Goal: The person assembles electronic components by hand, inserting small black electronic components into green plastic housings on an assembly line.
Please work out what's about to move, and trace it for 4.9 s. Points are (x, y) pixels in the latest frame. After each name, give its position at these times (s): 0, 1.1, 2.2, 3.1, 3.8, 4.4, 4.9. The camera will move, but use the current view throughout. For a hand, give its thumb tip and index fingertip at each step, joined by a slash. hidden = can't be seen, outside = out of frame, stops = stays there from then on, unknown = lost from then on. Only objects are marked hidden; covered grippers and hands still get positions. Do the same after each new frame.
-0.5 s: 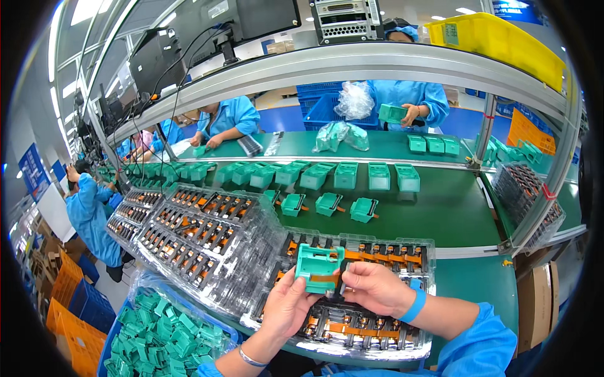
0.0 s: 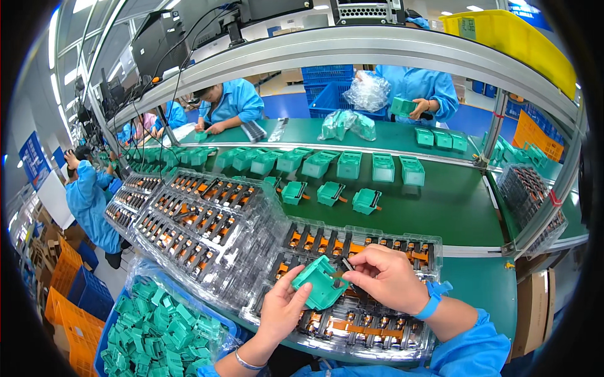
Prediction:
green plastic housing: (319, 283) (338, 284) (393, 208) (359, 209) stops
black component with orange ribbon cable: (346, 268) (358, 269) (403, 205) (370, 205) stops
green plastic housing: hidden hidden hidden hidden (174, 315) (268, 311) (318, 278)
black component with orange ribbon cable: hidden hidden hidden (426, 233) (353, 284) (344, 280) (335, 276)
left hand: (307, 285)/(302, 268) (328, 305)/(311, 270) (166, 341)/(162, 335) (179, 329)/(170, 320) (173, 321)/(165, 308) (246, 324)/(258, 300) (312, 299)/(299, 271)
right hand: (348, 277)/(352, 265) (363, 280)/(364, 269) (408, 200)/(412, 201) (435, 238)/(432, 230) (366, 291)/(360, 280) (336, 329)/(314, 328) (341, 285)/(334, 277)

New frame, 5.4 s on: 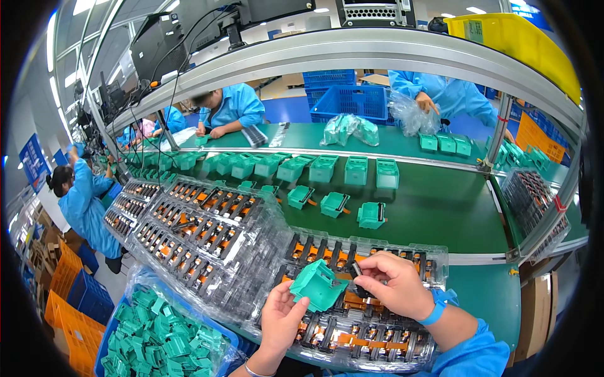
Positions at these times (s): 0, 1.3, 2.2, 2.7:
green plastic housing: (317, 286) (327, 299) (409, 218) (398, 224)
black component with orange ribbon cable: (357, 275) (349, 289) (419, 214) (411, 220)
left hand: (307, 300)/(297, 283) (321, 319)/(306, 291) (172, 365)/(166, 357) (188, 357)/(183, 352)
right hand: (359, 280)/(359, 268) (350, 296)/(352, 284) (415, 216)/(420, 214) (444, 319)/(434, 303)

